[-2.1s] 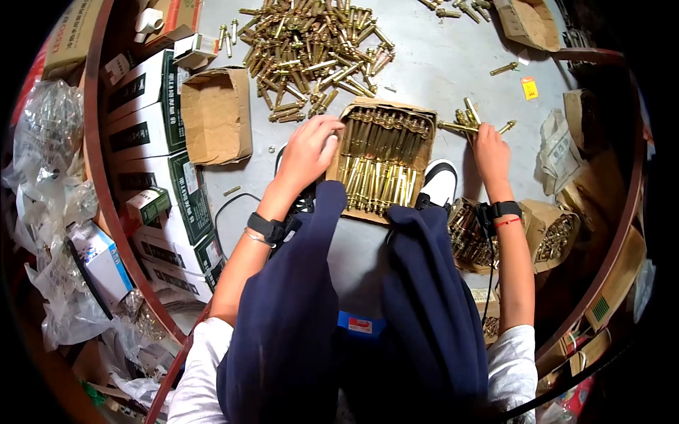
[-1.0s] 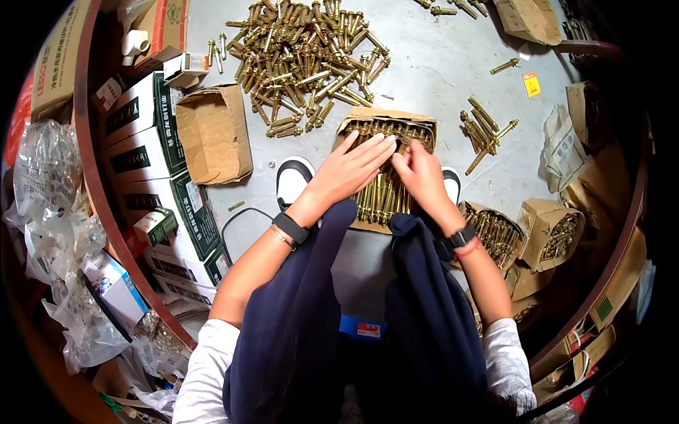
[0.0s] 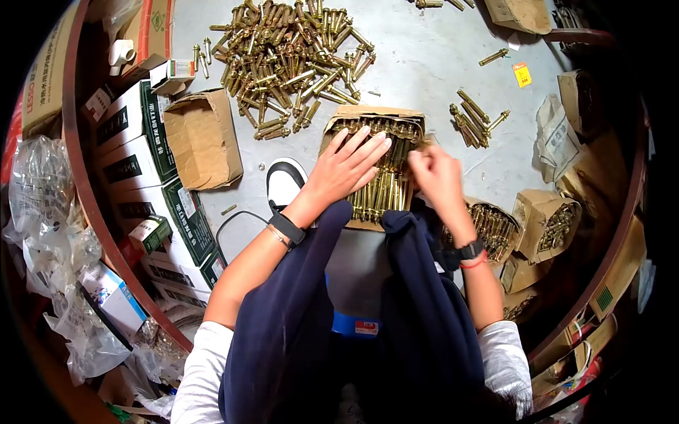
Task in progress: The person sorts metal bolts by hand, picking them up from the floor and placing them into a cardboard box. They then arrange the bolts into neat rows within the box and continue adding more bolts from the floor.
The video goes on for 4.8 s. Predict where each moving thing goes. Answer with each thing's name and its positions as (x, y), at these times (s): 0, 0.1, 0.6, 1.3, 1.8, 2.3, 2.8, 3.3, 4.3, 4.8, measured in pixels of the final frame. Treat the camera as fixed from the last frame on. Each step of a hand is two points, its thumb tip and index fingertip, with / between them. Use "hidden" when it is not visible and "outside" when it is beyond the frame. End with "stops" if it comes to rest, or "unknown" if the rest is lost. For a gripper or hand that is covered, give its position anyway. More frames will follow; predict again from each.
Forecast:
long brass bolt: (460, 118) (460, 118) (460, 118) (456, 123) (373, 146) hidden hidden hidden hidden hidden
handful of brass bolts: (473, 112) (473, 112) (473, 112) (473, 112) (473, 112) (471, 110) (471, 112) (391, 166) (368, 190) hidden
left hand: (375, 167)/(388, 139) (379, 169)/(390, 139) (385, 181)/(401, 152) (394, 190)/(410, 161) (347, 155)/(342, 116) (366, 162)/(371, 131) (353, 153)/(359, 125) (337, 168)/(339, 164) (363, 176)/(346, 177) (376, 182)/(369, 172)
right hand: (413, 150)/(420, 159) (398, 145)/(405, 149) (466, 130)/(474, 130) (459, 135)/(467, 130) (382, 154)/(388, 156) (476, 129)/(483, 113) (476, 119)/(478, 108) (398, 167)/(406, 168) (366, 199)/(383, 212) (443, 136)/(443, 156)

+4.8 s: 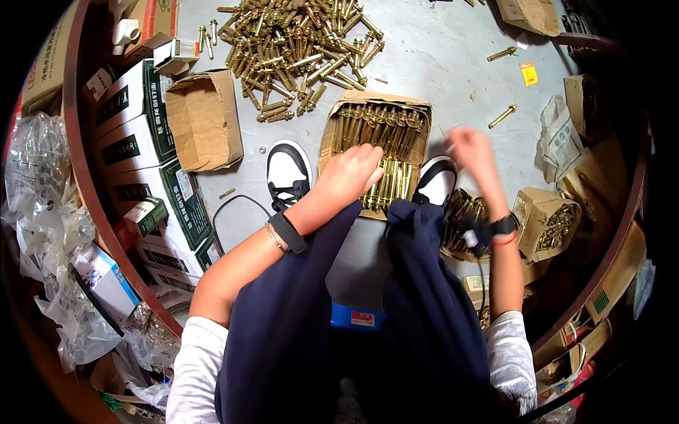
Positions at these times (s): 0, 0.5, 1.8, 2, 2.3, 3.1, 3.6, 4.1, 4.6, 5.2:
cardboard box of long brass bolts: (376, 154) (376, 154) (376, 154) (376, 154) (377, 155) (392, 143) (399, 138) (398, 134) (390, 132) (390, 132)
long brass bolt: (502, 54) (502, 54) (502, 54) (502, 54) (502, 54) (502, 54) (503, 54) (503, 64) (434, 102) (349, 141)
left hand: (380, 169)/(373, 158) (350, 138)/(349, 134) (328, 158)/(309, 161) (328, 154)/(315, 156) (332, 155)/(322, 157) (345, 138)/(331, 141) (350, 127)/(337, 130) (345, 127)/(332, 130) (336, 114)/(330, 112) (340, 134)/(339, 133)
right hand: (449, 126)/(448, 147) (498, 106)/(504, 109) (429, 142)/(440, 142) (416, 153)/(431, 164) (420, 150)/(428, 160) (439, 141)/(441, 149) (510, 75)/(511, 52) (506, 67)/(502, 58) (439, 96)/(441, 90) (354, 121)/(363, 146)

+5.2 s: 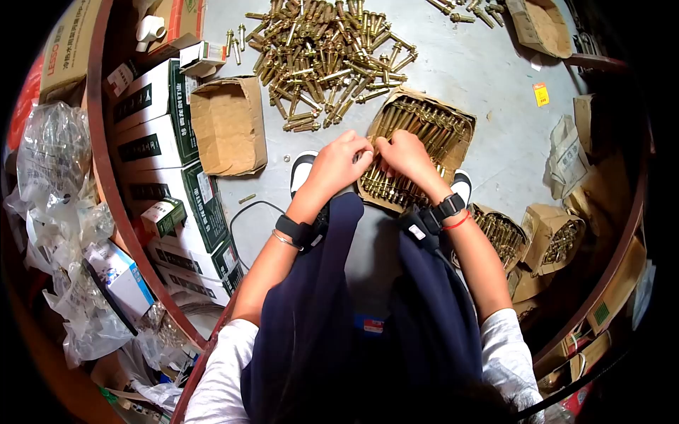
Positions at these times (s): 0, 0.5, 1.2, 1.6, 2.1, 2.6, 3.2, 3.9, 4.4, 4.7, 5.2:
cardboard box of long brass bolts: (417, 151) (417, 151) (423, 154) (422, 154) (420, 154) (420, 153) (418, 153) (434, 136) (484, 122) (514, 140) (523, 176)
left hand: (367, 148)/(366, 148) (371, 157)/(360, 149) (381, 138)/(380, 127) (374, 141)/(376, 127) (372, 146)/(376, 135) (382, 148)/(381, 135) (376, 130)/(361, 130) (400, 104)/(388, 103) (477, 79)/(467, 75) (520, 101)/(513, 97) (540, 144)/(537, 140)
right hand: (380, 137)/(387, 160) (380, 141)/(398, 149) (459, 152)/(463, 163) (460, 152)/(461, 162) (459, 152)/(460, 161) (460, 151)/(460, 161) (458, 157)/(460, 170) (472, 146)/(469, 160) (509, 148)/(501, 162) (526, 171)/(516, 183) (520, 204)/(509, 212)

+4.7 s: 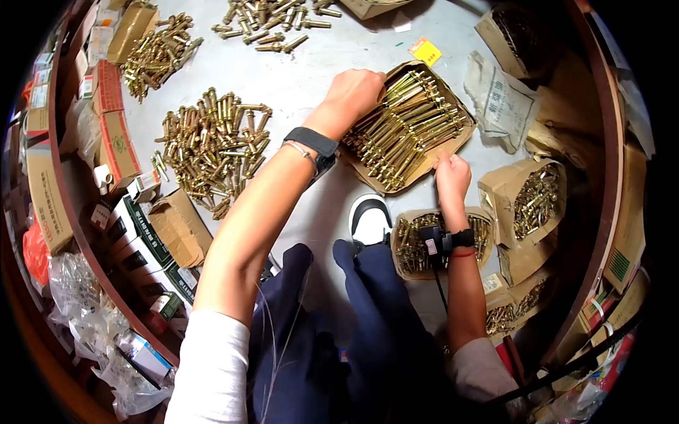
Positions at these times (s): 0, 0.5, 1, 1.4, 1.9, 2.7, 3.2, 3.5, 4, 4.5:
cardboard box of long brass bolts: (406, 127) (445, 156) (438, 153) stops
small cardboard box of short bolts: (441, 242) (441, 242) (449, 244) (443, 243) (446, 243) (447, 244) (454, 264) (458, 268) (456, 270) (458, 277)
left hand: (381, 85)/(374, 85) (441, 112)/(437, 108) (426, 223)/(419, 211) (400, 221)/(393, 214) (412, 222)/(400, 215) (411, 219)/(417, 211) (423, 253)/(424, 246) (427, 264)/(433, 255) (411, 257)/(413, 246) (340, 234)/(349, 225)
right hand: (444, 150)/(441, 168) (461, 186)/(452, 201) (456, 269)/(456, 273) (437, 269)/(429, 272) (439, 271)/(429, 277) (445, 266)/(439, 273) (460, 283)/(457, 288) (461, 288)/(459, 289) (468, 294)/(477, 288) (409, 282)/(414, 285)

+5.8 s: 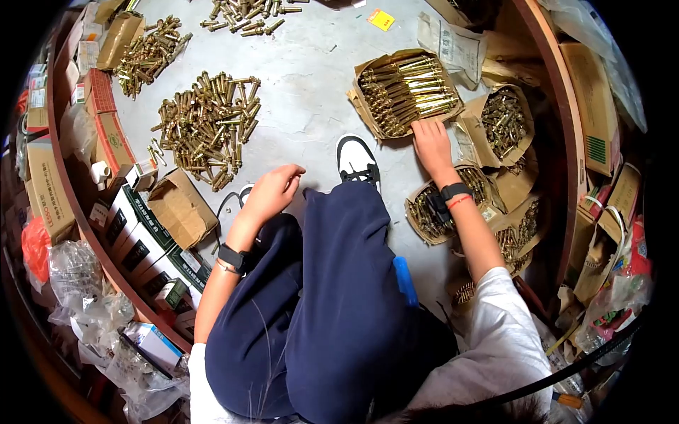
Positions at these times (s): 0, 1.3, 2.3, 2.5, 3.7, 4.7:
cardboard box of long brass bolts: (407, 93) (407, 95) (407, 95) (408, 95) (414, 92) (438, 81)
small cardboard box of short bolts: (448, 204) (448, 204) (448, 204) (448, 204) (448, 204) (458, 192)
left hand: (297, 176)/(301, 170) (258, 192)/(260, 185) (367, 75)/(351, 81) (362, 60)/(356, 62) (365, 62)/(363, 67) (391, 42)/(375, 23)
right hand: (418, 132)/(417, 121) (421, 129)/(419, 126) (428, 122)/(425, 117) (428, 123)/(426, 119) (432, 117)/(428, 114) (438, 204)/(438, 189)

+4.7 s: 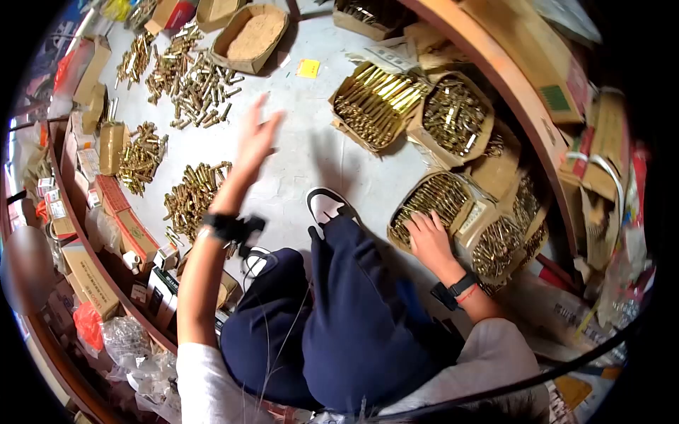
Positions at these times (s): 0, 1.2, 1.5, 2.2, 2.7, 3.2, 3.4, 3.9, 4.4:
small cardboard box of short bolts: (430, 210) (438, 244) stops
left hand: (301, 107)/(287, 90) outside/(187, 415) outside outside outside outside outside outside outside/(226, 422)
right hand: (409, 229)/(404, 215) (440, 280)/(439, 275) (431, 285)/(428, 279) (423, 270)/(421, 263) (429, 272)/(428, 266) (572, 359)/(571, 352) (543, 387)/(543, 384) (524, 395)/(521, 390) outside/(516, 423)

